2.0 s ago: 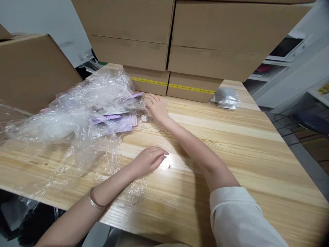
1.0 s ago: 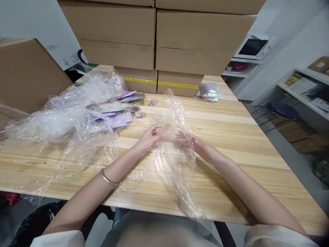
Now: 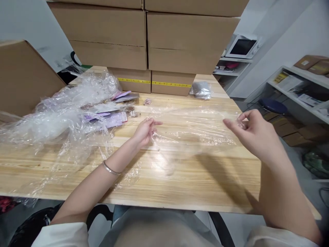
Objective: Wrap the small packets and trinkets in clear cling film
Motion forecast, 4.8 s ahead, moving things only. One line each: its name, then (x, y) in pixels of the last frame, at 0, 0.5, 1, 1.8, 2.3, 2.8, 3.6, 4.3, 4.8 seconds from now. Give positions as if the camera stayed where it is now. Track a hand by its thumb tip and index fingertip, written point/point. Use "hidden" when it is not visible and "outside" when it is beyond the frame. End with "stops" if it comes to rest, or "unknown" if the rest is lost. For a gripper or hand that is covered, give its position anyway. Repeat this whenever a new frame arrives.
clear cling film sheet: (190, 130) (185, 149) (166, 143) (166, 143) (166, 143) (166, 143) (182, 137) (178, 127) (181, 128)
small pink trinket: (148, 102) (148, 102) (148, 102) (147, 100) (151, 82) (196, 130) (191, 137) stops
small brown trinkets: (134, 114) (134, 114) (134, 112) (141, 107) (135, 100) (185, 142) (183, 138) stops
left hand: (154, 119)/(153, 122) (157, 127)/(153, 127) (134, 116)/(133, 108) (144, 112)/(142, 107) (135, 104)/(138, 96) (180, 150)/(195, 149) (167, 176)/(167, 171) (151, 122)/(151, 126) (166, 131)/(167, 121)
right hand: (223, 121)/(235, 123) (202, 128)/(207, 116) (171, 139)/(167, 125) (142, 92)/(144, 96) (151, 84)/(149, 82) (196, 135)/(195, 132) (201, 166)/(186, 162) (205, 126)/(205, 128) (200, 133)/(204, 121)

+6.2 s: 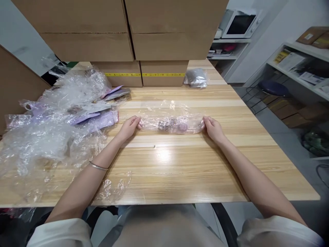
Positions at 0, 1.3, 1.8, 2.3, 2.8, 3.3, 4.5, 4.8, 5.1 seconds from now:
clear cling film sheet: (171, 121) (168, 124) (169, 125) (170, 127) (173, 132) (176, 133) (179, 133) (177, 134) (176, 136)
small brown trinkets: (167, 124) (165, 128) (167, 126) (165, 127) (167, 131) (162, 132) hidden hidden hidden
left hand: (141, 118)/(140, 125) (142, 130)/(145, 129) (142, 119)/(135, 126) (149, 134)/(151, 131) (147, 125)/(145, 128) (147, 135)/(154, 130) (178, 142)/(180, 138) (173, 142)/(180, 132) (177, 151)/(178, 133)
right hand: (204, 116)/(204, 127) (198, 131)/(191, 129) (199, 125)/(206, 126) (198, 132)/(192, 128) (197, 126)/(203, 130) (169, 149)/(164, 131) (188, 133)/(189, 124) (180, 147)/(174, 135) (181, 149)/(174, 132)

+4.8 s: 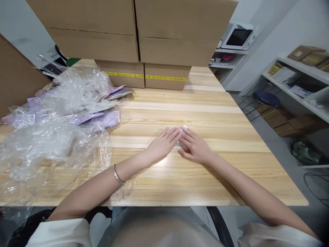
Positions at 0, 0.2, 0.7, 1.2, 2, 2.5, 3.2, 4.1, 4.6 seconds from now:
clear cling film sheet: (179, 137) (178, 139) (193, 113) (190, 86) stops
clear cling film sheet: hidden hidden hidden hidden (124, 125) (134, 126) (153, 128) (172, 144) (207, 73)
purple patterned packet: hidden hidden hidden hidden (99, 122) (99, 122) (128, 110) stops
left hand: (174, 145)/(181, 135) (177, 154)/(179, 135) (152, 144)/(158, 138) (135, 130)/(138, 125) (136, 131)/(138, 132) (146, 142)/(149, 129) (136, 125)/(137, 120) (169, 120)/(170, 100) (140, 80)/(143, 87)
right hand: (180, 150)/(174, 137) (181, 151)/(175, 134) (199, 115)/(197, 116) (190, 88)/(194, 84) (142, 120)/(142, 119) (145, 121)/(148, 121) (167, 100)/(166, 102) (191, 116)/(182, 112) unknown

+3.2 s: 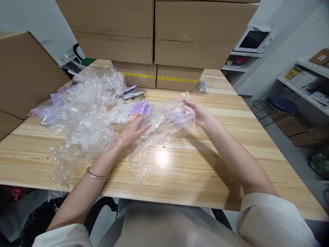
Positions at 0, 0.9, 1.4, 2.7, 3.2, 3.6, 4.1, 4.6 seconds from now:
clear cling film sheet: (164, 127) (184, 143) (228, 74) (201, 141) (186, 151) stops
green and silver sachet: (150, 129) (156, 132) stops
left hand: (148, 122)/(148, 118) (182, 120)/(183, 101) (160, 80)/(160, 87) (183, 163)/(183, 144) stops
right hand: (180, 101)/(179, 102) (205, 117)/(195, 113) unknown

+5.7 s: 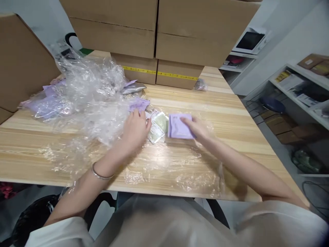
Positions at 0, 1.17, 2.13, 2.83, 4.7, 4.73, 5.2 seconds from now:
clear cling film sheet: (180, 154) (180, 154) (194, 155) (198, 150) (192, 130) (192, 128) (192, 125)
purple packet: (180, 126) (182, 135) (182, 134) (186, 132) stops
purple patterned packet: (139, 105) (146, 102) (139, 105) stops
left hand: (150, 119)/(145, 117) (157, 96)/(150, 92) (210, 151)/(199, 155) (185, 150)/(190, 141) (169, 151)/(183, 140) (171, 151)/(182, 140) (190, 146)/(198, 135)
right hand: (182, 117)/(181, 116) (148, 144)/(149, 137) unknown

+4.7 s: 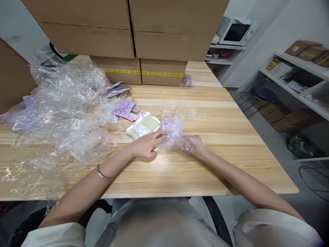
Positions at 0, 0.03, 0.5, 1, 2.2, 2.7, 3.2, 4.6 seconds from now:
clear cling film sheet: (176, 129) (176, 127) (176, 124) (174, 122) (193, 76) (189, 79) stops
purple packet: (172, 129) (172, 129) (172, 132) (175, 130) (192, 73) (188, 77) stops
green and silver sachet: (143, 127) (143, 127) (143, 127) (143, 127) (144, 128) (147, 129) (154, 132) (150, 131)
clear cling film sheet: hidden hidden hidden hidden hidden hidden (110, 102) (186, 126)
left hand: (155, 152)/(169, 140) (158, 151)/(168, 140) (176, 145)/(183, 133) (169, 139)/(177, 129) (151, 128)/(152, 121) (152, 134)/(145, 123) (153, 139)/(149, 126) (153, 123)/(156, 122)

